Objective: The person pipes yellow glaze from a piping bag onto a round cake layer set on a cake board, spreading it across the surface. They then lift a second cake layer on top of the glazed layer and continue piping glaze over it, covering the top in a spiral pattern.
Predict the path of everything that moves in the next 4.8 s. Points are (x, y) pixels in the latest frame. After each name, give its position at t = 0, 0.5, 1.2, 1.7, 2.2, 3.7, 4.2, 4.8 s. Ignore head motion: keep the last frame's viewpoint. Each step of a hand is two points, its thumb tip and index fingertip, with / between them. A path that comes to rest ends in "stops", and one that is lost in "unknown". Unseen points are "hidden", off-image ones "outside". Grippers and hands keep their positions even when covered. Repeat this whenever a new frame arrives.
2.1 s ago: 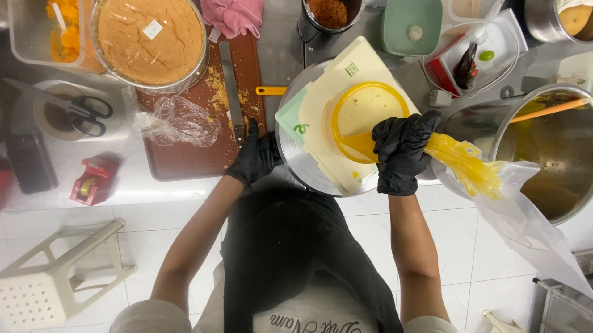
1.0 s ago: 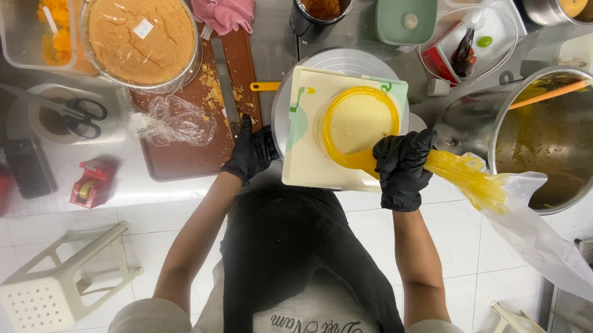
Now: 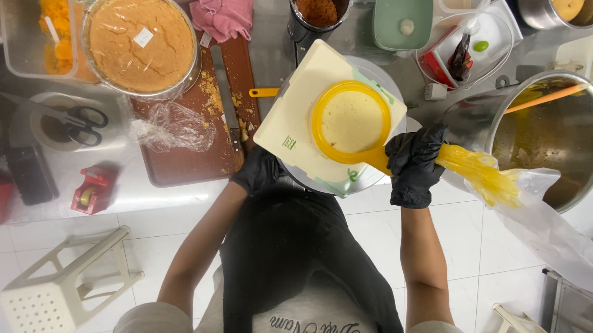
piping bag of yellow glaze: (477, 172) (489, 167) (511, 162) (508, 153) (494, 135) (497, 129) (490, 147) (496, 160)
round glazed cake: (351, 122) (357, 119) (366, 125) (362, 132) (354, 133) (357, 120) (363, 123) (365, 132)
square cream and green cake board: (331, 117) (342, 112) (354, 123) (347, 133) (335, 133) (341, 117) (348, 118) (352, 129)
left hand: (265, 137)/(289, 138) (266, 134)/(294, 146) (257, 124)/(289, 135) (267, 132)/(293, 138) (265, 133)/(286, 132) (269, 142)/(291, 141) (266, 139)/(296, 146) (256, 132)/(289, 138)
right hand: (439, 133)/(414, 150) (456, 129)/(432, 142) (472, 119)/(442, 136) (458, 106)/(436, 125) (440, 86)/(417, 115) (484, 104)/(461, 117) (443, 117)/(419, 127) (453, 124)/(427, 133)

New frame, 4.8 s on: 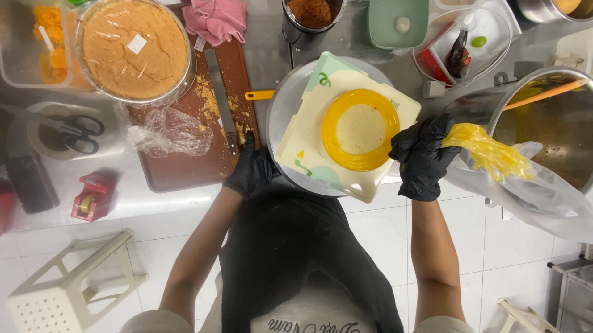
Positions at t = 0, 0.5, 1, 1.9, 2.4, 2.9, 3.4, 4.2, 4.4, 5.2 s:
piping bag of yellow glaze: (491, 155) (485, 151) (475, 134) (439, 117) (440, 140) (473, 146) (472, 126) (461, 150) (463, 137) (457, 142)
round glazed cake: (360, 130) (354, 134) (347, 133) (338, 124) (342, 119) (358, 121) (358, 127) (353, 132) stops
square cream and green cake board: (347, 128) (339, 138) (329, 132) (321, 119) (329, 113) (342, 116) (343, 124) (337, 133) stops
left hand: (251, 134)/(284, 139) (257, 137)/(287, 144) (260, 138)/(288, 139) (237, 128)/(271, 127) (235, 124)/(276, 128) (252, 130)/(286, 137) (264, 138)/(297, 147) (251, 133)/(287, 138) (260, 137)/(292, 145) (254, 131)/(287, 139)
right hand: (446, 121)/(421, 130) (434, 112)/(412, 124) (420, 87)/(400, 104) (379, 71)/(364, 88) (381, 100)/(368, 114) (420, 105)/(405, 118) (415, 79)/(400, 97) (401, 112)/(389, 128) (401, 96)/(390, 113) (387, 102)/(379, 121)

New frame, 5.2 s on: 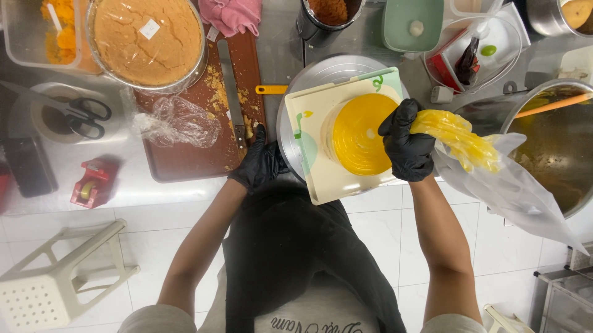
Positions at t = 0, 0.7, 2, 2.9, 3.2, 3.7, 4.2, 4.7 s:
piping bag of yellow glaze: (471, 148) (518, 128) (460, 125) (456, 168) (502, 154) (443, 167) (458, 174) (516, 138)
square cream and green cake board: (350, 135) (351, 135) (340, 135) stops
left hand: (261, 126)/(293, 136) (242, 111)/(285, 123) (269, 135)/(296, 135) (257, 130)/(289, 131) (257, 133)/(291, 136) (258, 134)/(292, 140) (258, 134)/(291, 137) (260, 133)/(291, 135)
right hand: (404, 105)/(392, 123) (522, 87)/(478, 114) (414, 81)/(399, 93) (399, 132)/(390, 142) (523, 130)/(482, 116) (401, 136)/(386, 143) (403, 142)/(391, 150) (510, 98)/(471, 110)

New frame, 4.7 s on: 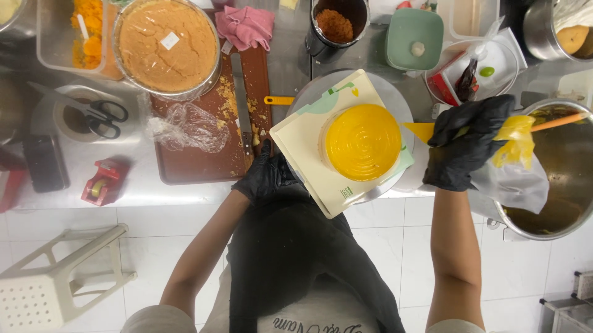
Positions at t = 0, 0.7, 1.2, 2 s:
piping bag of yellow glaze: (510, 143) outside (161, 92) (158, 118)
left hand: (266, 139)/(295, 142) (190, 141)/(214, 135) (153, 158)/(170, 146) (212, 147)/(222, 135)
right hand: (503, 110)/(468, 120) (230, 52)/(226, 58) (198, 137)/(204, 122) outside

